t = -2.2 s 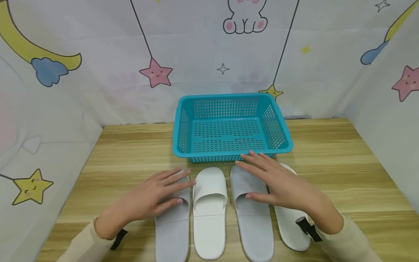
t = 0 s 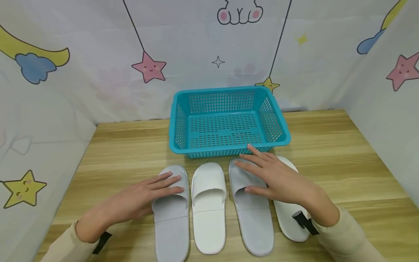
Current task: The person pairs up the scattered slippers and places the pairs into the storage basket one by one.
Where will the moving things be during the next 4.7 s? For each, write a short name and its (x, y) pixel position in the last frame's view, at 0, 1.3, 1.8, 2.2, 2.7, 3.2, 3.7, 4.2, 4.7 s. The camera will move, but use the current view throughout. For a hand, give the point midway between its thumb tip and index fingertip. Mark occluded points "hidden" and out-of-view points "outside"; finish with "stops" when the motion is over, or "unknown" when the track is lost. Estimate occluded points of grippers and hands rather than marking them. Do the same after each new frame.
gray slipper: (172, 212) (183, 213) (188, 208) (190, 206) (190, 201) (190, 197) stops
left hand: (168, 199) (170, 202) (175, 200) (176, 199) (176, 194) stops
right hand: (237, 176) (236, 175) (235, 176) (237, 176) (238, 173) (248, 169) (248, 179) (250, 185) (242, 182)

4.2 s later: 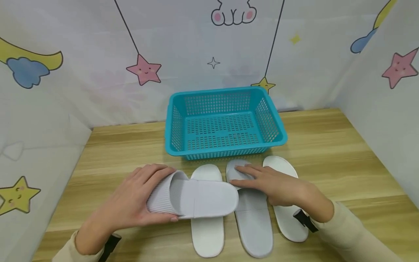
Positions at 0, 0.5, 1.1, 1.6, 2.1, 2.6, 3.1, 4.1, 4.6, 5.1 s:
gray slipper: (187, 198) (188, 199) (187, 199) (187, 199) (187, 198) (188, 198) (188, 197) (189, 197) (189, 190) (192, 186)
gray slipper: (251, 205) (251, 206) (250, 205) (250, 206) (250, 206) (251, 204) (246, 204) (246, 193) (245, 187) (248, 181)
left hand: (174, 193) (174, 194) (174, 194) (174, 194) (174, 193) (174, 193) (174, 192) (175, 192) (174, 188) (178, 183)
right hand: (248, 186) (240, 183) (239, 183) (242, 183) (247, 183) (252, 179) (250, 185) (247, 187) (246, 183) (242, 179)

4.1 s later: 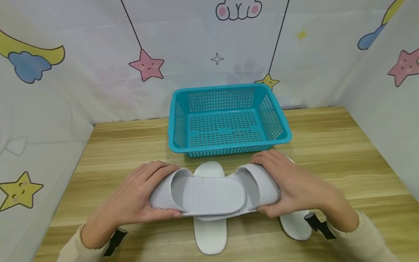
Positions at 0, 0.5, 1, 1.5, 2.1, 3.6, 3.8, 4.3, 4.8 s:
gray slipper: (192, 195) (193, 188) (195, 183) (204, 180) (210, 179) (219, 176) (219, 176) (222, 174) (225, 172)
gray slipper: (250, 191) (249, 185) (252, 180) (251, 178) (250, 178) (239, 177) (240, 177) (243, 175) (247, 172)
left hand: (178, 190) (178, 185) (181, 180) (191, 178) (199, 176) (211, 174) (210, 172) (190, 157) (176, 156)
right hand: (251, 186) (249, 182) (246, 177) (243, 176) (243, 176) (231, 177) (233, 176) (236, 173) (240, 172)

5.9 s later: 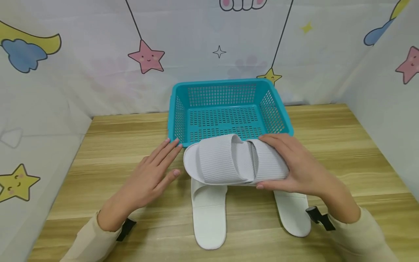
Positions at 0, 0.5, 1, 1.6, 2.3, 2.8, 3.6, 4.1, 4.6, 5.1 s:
gray slipper: (236, 162) (239, 150) (238, 142) (238, 136) (236, 129) (233, 124) (230, 113) (228, 109) (226, 105) (224, 105)
gray slipper: (261, 162) (263, 151) (261, 144) (260, 137) (259, 130) (255, 124) (251, 114) (248, 112) (245, 108) (241, 108)
right hand: (254, 161) (256, 151) (254, 143) (254, 137) (253, 131) (250, 126) (245, 115) (238, 113) (236, 113) (232, 111)

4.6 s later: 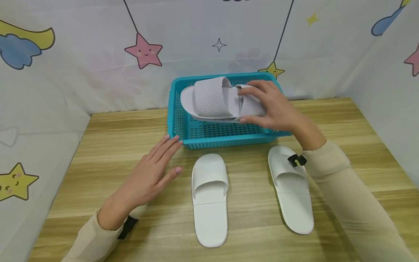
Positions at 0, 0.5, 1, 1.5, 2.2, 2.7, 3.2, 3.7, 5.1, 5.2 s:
gray slipper: (246, 104) (242, 103) (238, 103) (237, 102) (237, 102) (238, 102) (237, 105) (237, 105) (237, 109) (237, 109)
right hand: (237, 109) (233, 107) (230, 108) (229, 106) (229, 106) (230, 105) (230, 107) (229, 107) (231, 112) (231, 112)

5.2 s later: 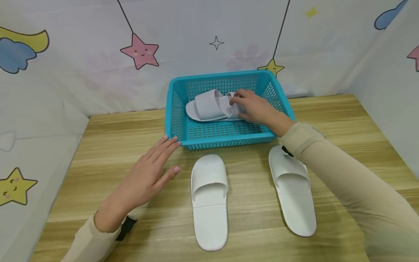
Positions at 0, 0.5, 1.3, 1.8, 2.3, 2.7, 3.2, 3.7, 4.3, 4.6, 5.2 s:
left hand: (177, 155) (177, 156) (192, 171) (199, 175) (196, 178) (201, 179) (203, 179) (200, 180) (196, 185) (194, 188) (192, 189)
right hand: (231, 111) (230, 109) (233, 108) (239, 112) (248, 121) (250, 123) (250, 125) (251, 128) (250, 138) (255, 149) (266, 149)

